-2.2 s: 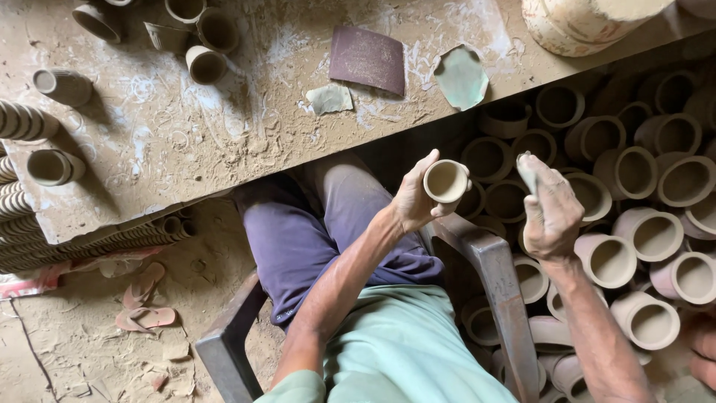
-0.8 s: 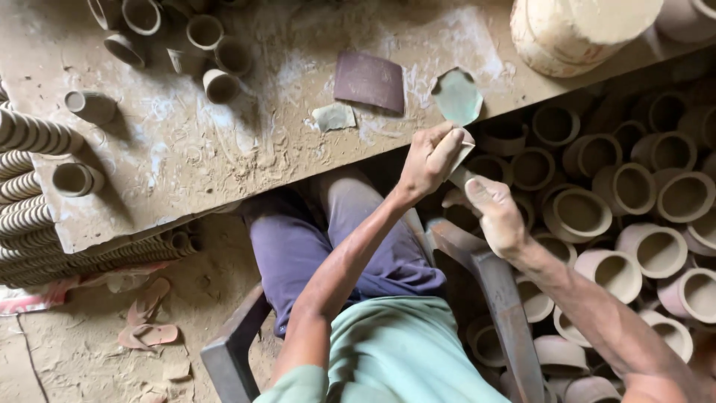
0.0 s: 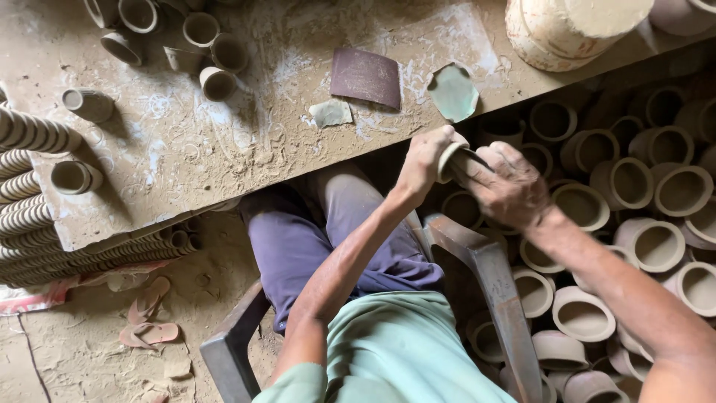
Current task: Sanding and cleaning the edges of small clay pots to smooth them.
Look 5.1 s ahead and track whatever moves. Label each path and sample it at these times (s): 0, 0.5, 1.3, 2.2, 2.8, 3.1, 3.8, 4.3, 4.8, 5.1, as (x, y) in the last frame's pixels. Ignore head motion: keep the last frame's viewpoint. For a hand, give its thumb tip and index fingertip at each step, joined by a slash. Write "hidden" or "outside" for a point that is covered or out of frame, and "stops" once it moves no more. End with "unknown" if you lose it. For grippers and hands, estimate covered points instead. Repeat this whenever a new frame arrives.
small clay pot: (451, 159) (456, 151) (444, 127) (441, 186) (428, 191) (439, 193) (443, 173) (446, 157) (451, 148) (456, 140)
small folded sandpaper piece: (461, 166) (453, 177) (501, 147) (507, 165) (497, 175) (441, 207) hidden hidden hidden (464, 164)
left hand: (445, 128)/(463, 150) (449, 132)/(458, 141) (442, 109)/(449, 117) (426, 151)/(460, 169) (427, 159)/(450, 187) (437, 160)/(458, 182) (439, 150)/(455, 166) (439, 134)/(452, 150) (445, 123)/(453, 144) (455, 126)/(453, 131)
right hand: (466, 180)/(458, 168) (470, 170)/(456, 178) (514, 153)/(494, 148) (510, 180)/(506, 155) (503, 194)/(500, 171) (453, 207)/(441, 198) (440, 199)/(443, 183) (447, 180)/(445, 172) (450, 181)/(452, 178) (468, 158)/(449, 156)

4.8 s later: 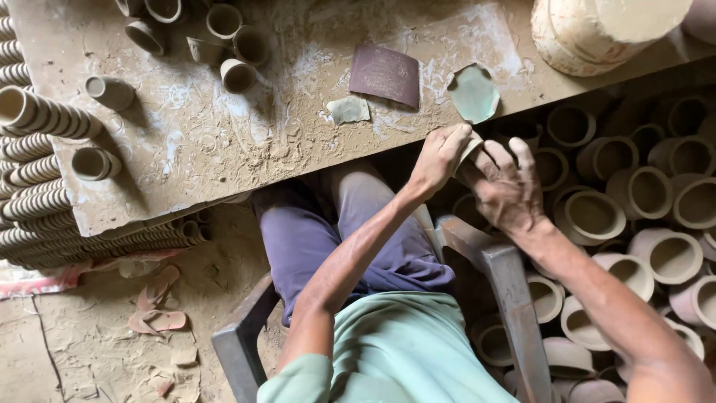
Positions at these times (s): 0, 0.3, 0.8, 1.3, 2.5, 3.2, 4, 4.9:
small clay pot: (467, 152) (473, 144) (454, 135) (468, 157) (483, 142) (497, 133) (405, 197) (371, 174)
small folded sandpaper piece: hidden (479, 169) (507, 154) (474, 180) hidden (491, 155) (490, 198) (488, 192)
left hand: (462, 127)/(469, 148) (473, 130)/(470, 136) (463, 124)/(459, 132) (465, 138)/(465, 138) (479, 107)/(489, 132) (512, 119)/(505, 99) (405, 174)/(419, 184) (351, 169)/(373, 148)
right hand: (464, 185)/(466, 183) (484, 163)/(464, 161) (512, 167)/(506, 146) (469, 181)/(454, 179) (482, 158)/(476, 151) (512, 137)/(494, 127) (494, 215)/(493, 189) (492, 207)/(484, 185)

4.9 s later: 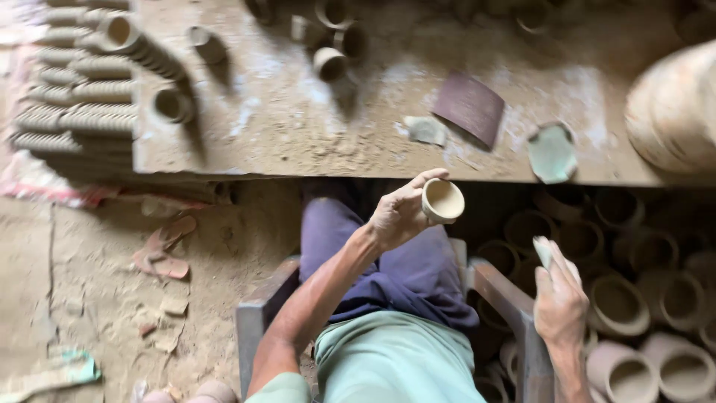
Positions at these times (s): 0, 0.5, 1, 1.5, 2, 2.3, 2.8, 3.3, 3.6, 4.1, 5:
small clay pot: (443, 200) (220, 90) (163, 106) (172, 107) stops
small ribbed clay pot: (329, 63) (329, 63) (329, 63) (329, 63) (468, 174) (521, 258) (534, 267) (520, 241) (524, 246) (538, 259) (550, 272)
small folded sandpaper piece: (543, 252) (543, 256) (544, 259) (543, 261) (552, 268) (575, 275) (581, 273) (579, 268) (577, 266) (586, 272) (577, 277)
left hand: (419, 187)/(443, 172) (237, 94)/(235, 97) (185, 109)/(179, 111) (315, 96)/(325, 72) (456, 193)/(447, 181) (501, 281)/(506, 229) (509, 288)/(520, 245) (494, 230)/(519, 240) (497, 232)/(524, 239) (522, 281)/(524, 265) (537, 304)/(539, 251)

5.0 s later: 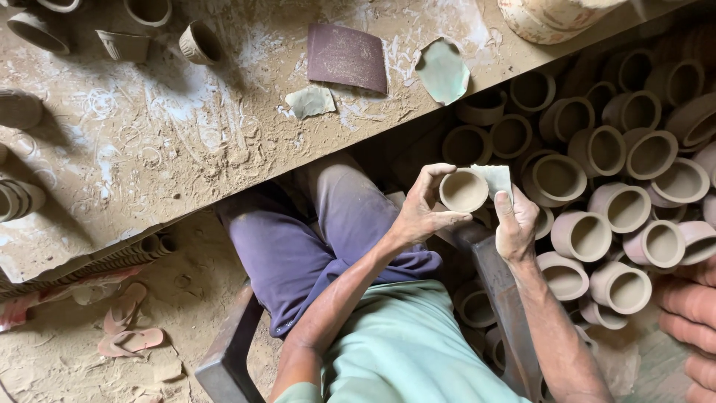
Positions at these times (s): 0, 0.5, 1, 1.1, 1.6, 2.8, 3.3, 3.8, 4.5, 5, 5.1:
small ribbed clay pot: (463, 190) (436, 173) (438, 172) (440, 176) (439, 149) (376, 164) (388, 149) (358, 169) (379, 179) (399, 156) (412, 149)
small folded sandpaper piece: (493, 180) (494, 178) (477, 179) (473, 179) (457, 160) (430, 116) (416, 136) (396, 104) stops
rounded green sandpaper sheet: (442, 71) (442, 71) (442, 71) (442, 71) (442, 71) (442, 71) (442, 71) (442, 71) (443, 73) (461, 111) (448, 142)
left hand: (470, 220)/(455, 170) (411, 165)/(444, 162) (430, 184)/(446, 170) (435, 189)/(447, 173) (444, 169)/(440, 167) (365, 164)/(384, 145) (375, 149)/(392, 145) (350, 166)/(365, 162) (361, 173)/(378, 170) (398, 166)/(401, 142) (412, 162)/(415, 140)
right hand: (503, 192)/(488, 177) (505, 187)/(493, 168) (484, 187)/(479, 156) (480, 189)/(476, 155) (459, 178)/(463, 143) (449, 105)/(430, 97) (433, 129)/(410, 120) (436, 75)/(445, 58) (446, 110)/(434, 63) (488, 136)/(478, 144) (470, 163)/(458, 171)

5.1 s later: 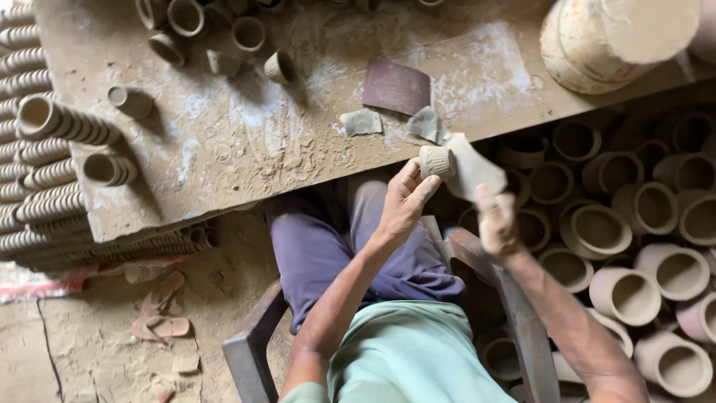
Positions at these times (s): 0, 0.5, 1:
small ribbed clay pot: (435, 162) (450, 165) (464, 172)
rounded green sandpaper sheet: (473, 170) (510, 174) hidden
left hand: (436, 178)/(441, 160) (443, 173)/(455, 163) (458, 181)/(465, 177)
right hand: (493, 191)/(482, 200) (496, 182)/(482, 159) (470, 192)/(475, 144)

